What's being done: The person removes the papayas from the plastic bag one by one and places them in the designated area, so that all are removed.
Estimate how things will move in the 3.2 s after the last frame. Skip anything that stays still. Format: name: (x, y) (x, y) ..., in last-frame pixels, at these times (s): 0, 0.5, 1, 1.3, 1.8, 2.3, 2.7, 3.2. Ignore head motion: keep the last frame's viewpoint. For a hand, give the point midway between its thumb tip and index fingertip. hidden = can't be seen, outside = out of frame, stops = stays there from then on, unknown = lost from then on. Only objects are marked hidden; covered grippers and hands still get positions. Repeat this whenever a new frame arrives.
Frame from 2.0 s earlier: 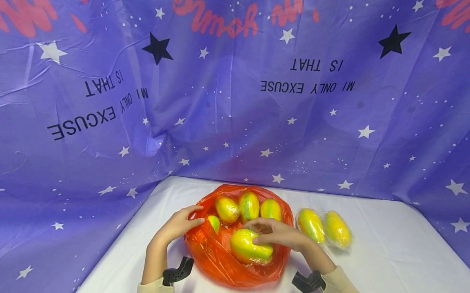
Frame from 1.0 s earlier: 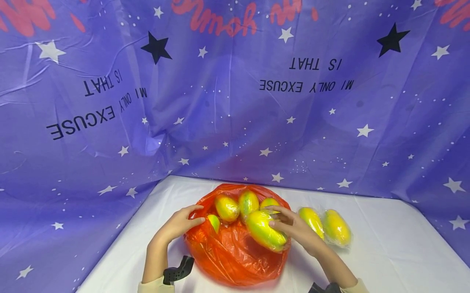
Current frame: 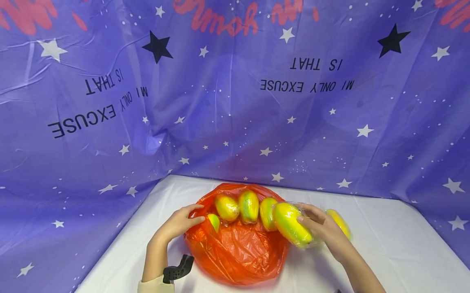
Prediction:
plastic-wrapped yellow-green papaya: (292, 225) (306, 220) (317, 215) (319, 215) (328, 212) (335, 211) (339, 211) (353, 211)
right hand: (296, 213) (311, 210) (326, 207) (330, 206) (339, 204) (343, 203) (348, 203) (364, 204)

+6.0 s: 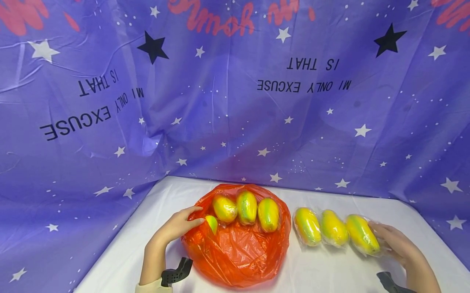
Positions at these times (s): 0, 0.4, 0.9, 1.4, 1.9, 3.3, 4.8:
right hand: (374, 226) (380, 225) (383, 216) (373, 205) (339, 205) (271, 209) (220, 222)

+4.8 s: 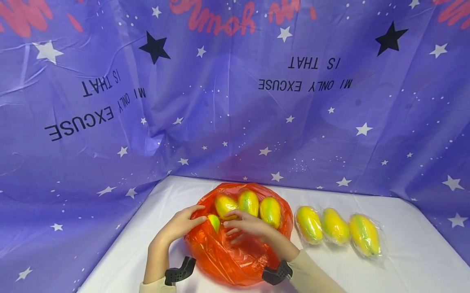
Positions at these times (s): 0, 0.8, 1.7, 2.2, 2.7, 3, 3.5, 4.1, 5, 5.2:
plastic-wrapped yellow papaya: (212, 224) (212, 224) (212, 225) (214, 224) (221, 226) (225, 228) (232, 225) (245, 216) (272, 214) (278, 214)
right hand: (223, 221) (212, 220) (211, 226) (213, 226) (220, 227) (225, 224) (237, 218) (252, 210) (280, 209) (286, 210)

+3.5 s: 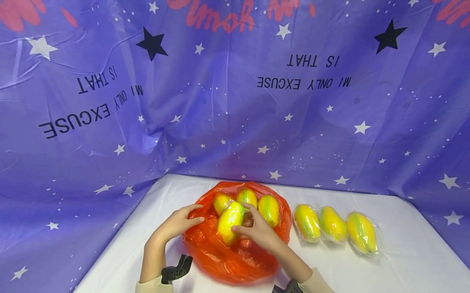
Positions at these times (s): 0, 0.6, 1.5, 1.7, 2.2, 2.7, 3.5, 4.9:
plastic-wrapped yellow papaya: (231, 223) (244, 215) (271, 212) (276, 212) (296, 210) (322, 209) (358, 214) (399, 227)
right hand: (235, 216) (250, 209) (278, 208) (285, 208) (307, 206) (336, 207) (375, 213) (421, 220)

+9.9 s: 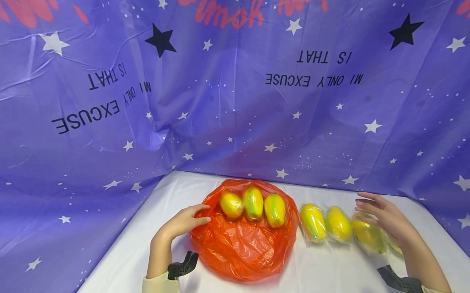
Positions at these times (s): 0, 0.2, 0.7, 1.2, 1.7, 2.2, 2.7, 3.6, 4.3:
right hand: (360, 200) (349, 199) (323, 199) (299, 202) (282, 204) (277, 202) stops

